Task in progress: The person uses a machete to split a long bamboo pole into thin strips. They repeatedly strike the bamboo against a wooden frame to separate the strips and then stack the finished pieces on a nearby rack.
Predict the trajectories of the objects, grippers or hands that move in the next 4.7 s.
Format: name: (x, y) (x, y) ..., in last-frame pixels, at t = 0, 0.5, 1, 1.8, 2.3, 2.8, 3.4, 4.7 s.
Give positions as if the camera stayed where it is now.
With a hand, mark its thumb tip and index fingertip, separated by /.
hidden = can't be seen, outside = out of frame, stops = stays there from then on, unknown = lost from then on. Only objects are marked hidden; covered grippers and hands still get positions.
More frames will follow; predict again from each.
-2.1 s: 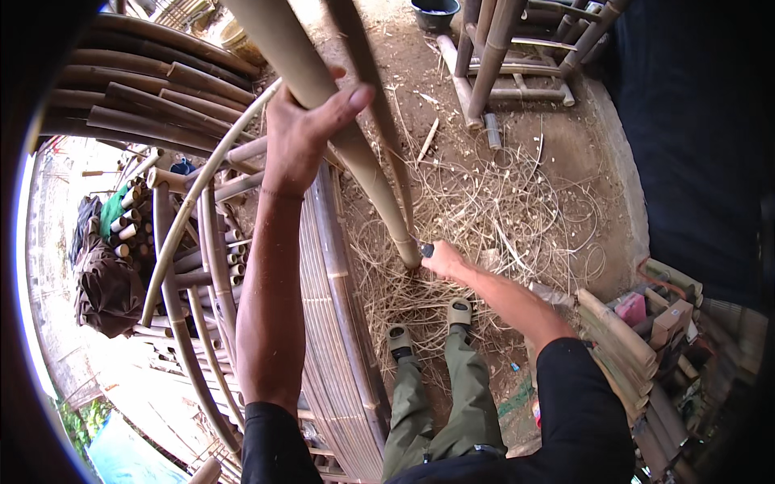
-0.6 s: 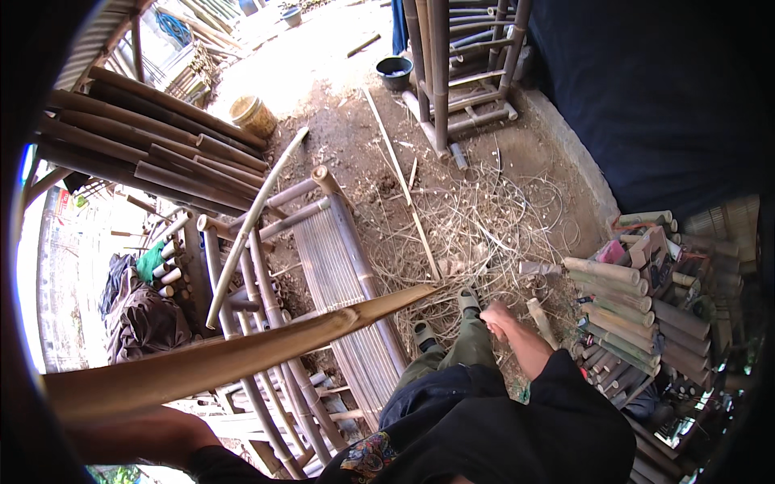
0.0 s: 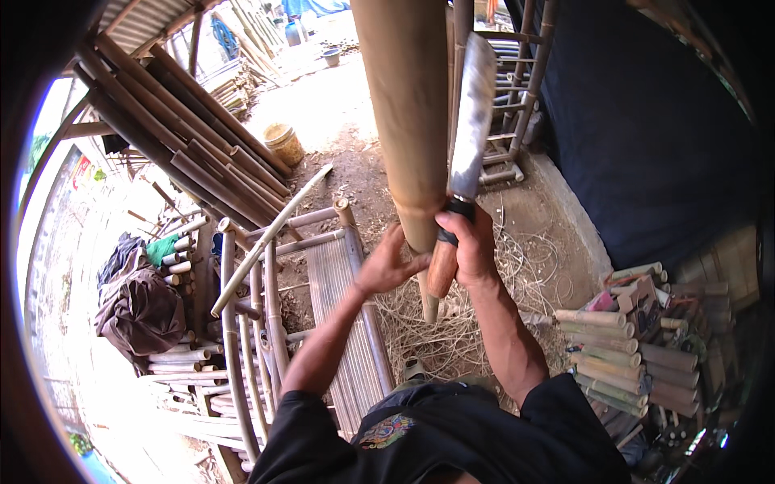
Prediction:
machete: (466, 163) (475, 151) (578, 310) (511, 411) (475, 433) (515, 406) (495, 413) (546, 343)
thick bamboo pole: (415, 181) (430, 221) (447, 236) (495, 395) (485, 398) (498, 396) (502, 390) (522, 374)
right hand: (441, 216)/(435, 201) (441, 225)/(438, 207) (567, 341)/(562, 328) (541, 451)/(545, 428) (515, 465)/(525, 445) (545, 452)/(545, 437) (521, 460)/(531, 439) (552, 405)/(552, 385)

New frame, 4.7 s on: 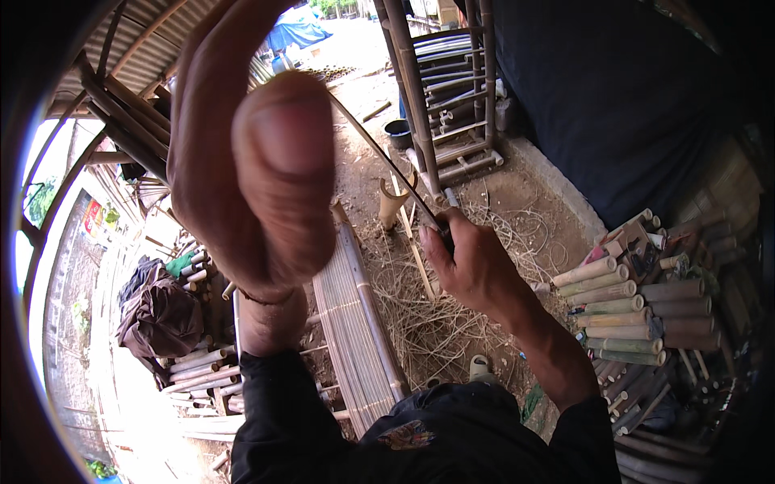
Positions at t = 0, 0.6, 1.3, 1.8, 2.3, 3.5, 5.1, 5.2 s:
machete: (397, 173) (377, 179) (312, 78) (334, 144) (394, 178) (407, 223) (442, 306) (442, 309)
thick bamboo pole: (390, 203) (372, 192) (327, 154) (325, 163) (373, 139) (372, 213) (368, 243) (366, 242)
narrow bamboo strip: hidden hidden hidden hidden hidden (380, 172) (381, 233) (376, 238)
left hand: (360, 130)/(350, 29) (373, 107)/(359, 96) (270, 10)/(266, 27) (274, 13)/(269, 25) (255, 2)/outside (375, 164)/(370, 165) (383, 221)/(376, 218) (380, 222)/(372, 217)
right hand: (429, 231)/(443, 231) (391, 219)/(409, 221) (319, 118)/(352, 106) (340, 167)/(368, 161) (384, 200)/(398, 187) (422, 230)/(429, 222) (442, 315)/(446, 316) (442, 316)/(446, 318)

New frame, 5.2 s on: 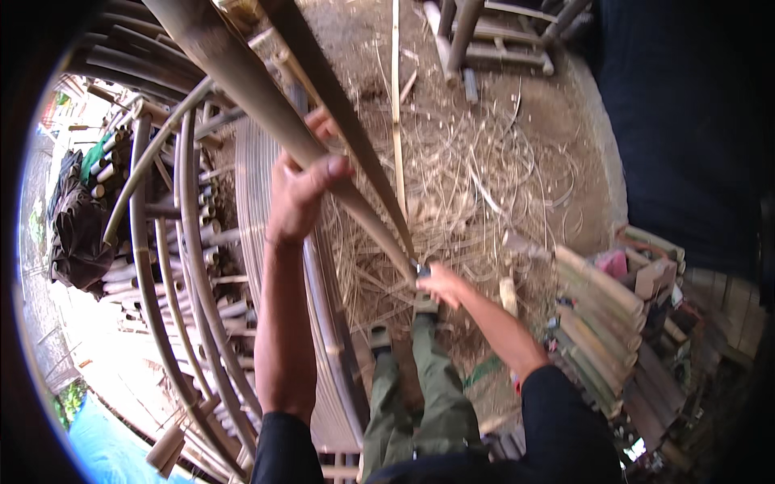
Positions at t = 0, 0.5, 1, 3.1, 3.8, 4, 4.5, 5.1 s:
machete: (421, 270) (435, 253) (438, 295) (486, 357) (487, 336) (498, 310) (498, 301) (507, 302)
thick bamboo pole: (312, 155) (386, 166) (324, 197) (273, 239) (253, 255) stops
narrow bamboo strip: (345, 121) (462, 132) (318, 162) (346, 230) (399, 248) (399, 267) (315, 259) (286, 255)
left hand: (342, 159)/(332, 114) (403, 131)/(385, 100) (333, 188)/(370, 144) (290, 301)/(281, 294) (355, 308)/(341, 298) (374, 295)/(364, 299) (306, 331)/(303, 342) (398, 210)/(394, 211)
right hand: (418, 283)/(423, 285) (451, 265)/(454, 262) (434, 309)/(440, 310) (480, 388)/(486, 389) (478, 370)/(485, 368) (490, 356)/(496, 353) (493, 338)/(498, 335) (487, 327)/(487, 333)

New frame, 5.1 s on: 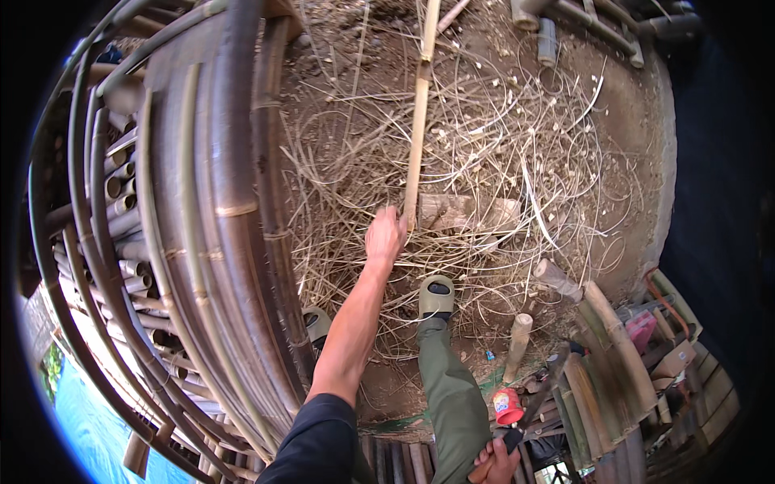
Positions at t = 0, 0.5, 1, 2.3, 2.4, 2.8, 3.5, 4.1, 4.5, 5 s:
machete: (533, 409) (537, 402) (751, 212) hidden hidden outside hidden hidden hidden hidden
left hand: (404, 218)/(396, 216) (394, 200)/(385, 201) outside unknown
right hand: (500, 438)/(497, 444) (490, 438)/(493, 439) (743, 362)/(636, 264) unknown

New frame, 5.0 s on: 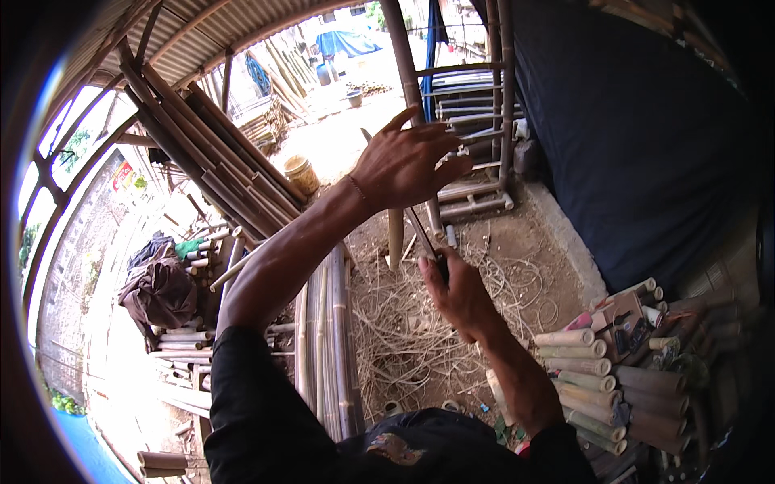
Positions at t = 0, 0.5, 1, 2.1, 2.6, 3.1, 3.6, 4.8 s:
machete: (420, 230) (446, 199) (422, 157) (377, 140) (396, 95) (430, 148) (456, 158) (461, 271)
long bamboo strip: (395, 230) (420, 195) (395, 181) (374, 219) (407, 204) (419, 211) (434, 219) (435, 227)
left hand: (470, 152)/(462, 125) (442, 151)/(445, 124) (407, 142)/(408, 137) (348, 20)/(354, 28) (382, 22)/(378, 27) (412, 9)/(409, 12) outside/(427, 5) (468, 149)/(466, 154)
right hand: (422, 254)/(432, 261) (444, 236)/(456, 245) (425, 204)/(436, 212) (353, 113)/(366, 134) (393, 110)/(423, 117) (416, 171)/(444, 188) (439, 174)/(464, 187) (448, 283)/(464, 293)

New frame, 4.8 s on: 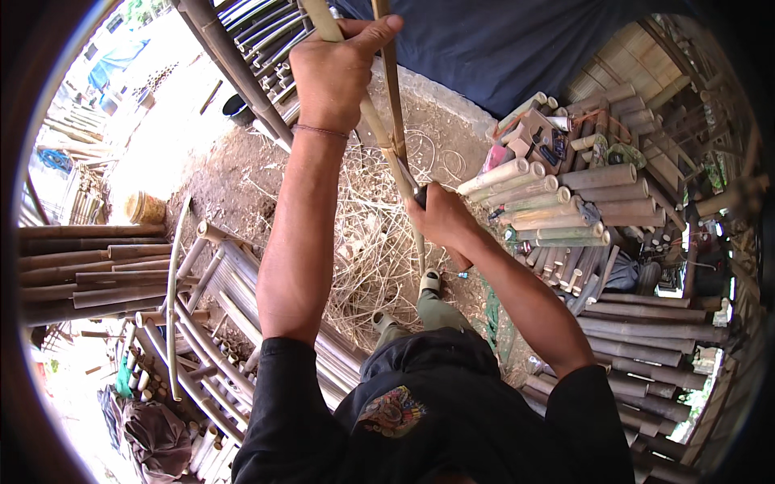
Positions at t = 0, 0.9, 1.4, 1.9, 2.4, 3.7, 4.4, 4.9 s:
machete: (411, 180) (338, 196) (361, 213) (385, 231) (384, 232) (390, 255) (417, 272) (429, 274)
long bamboo strip: (390, 145) (323, 139) (331, 173) (346, 177) (345, 192) (353, 213) (355, 216) (316, 268)
left hand: (397, 23)/(385, 33) (295, 120)/(293, 130) (346, 183)/(334, 172) (339, 175)/(335, 180) (347, 193)/(344, 192) (354, 215)/(352, 211) (345, 211)/(344, 221) (164, 258)/(159, 244)
right hand: (408, 202)/(429, 201) (349, 230)/(365, 222) (383, 249)/(394, 245) (398, 256)/(405, 253) (395, 258)/(400, 259) (403, 275)/(408, 271) (426, 287)/(430, 287) (434, 282)/(437, 280)

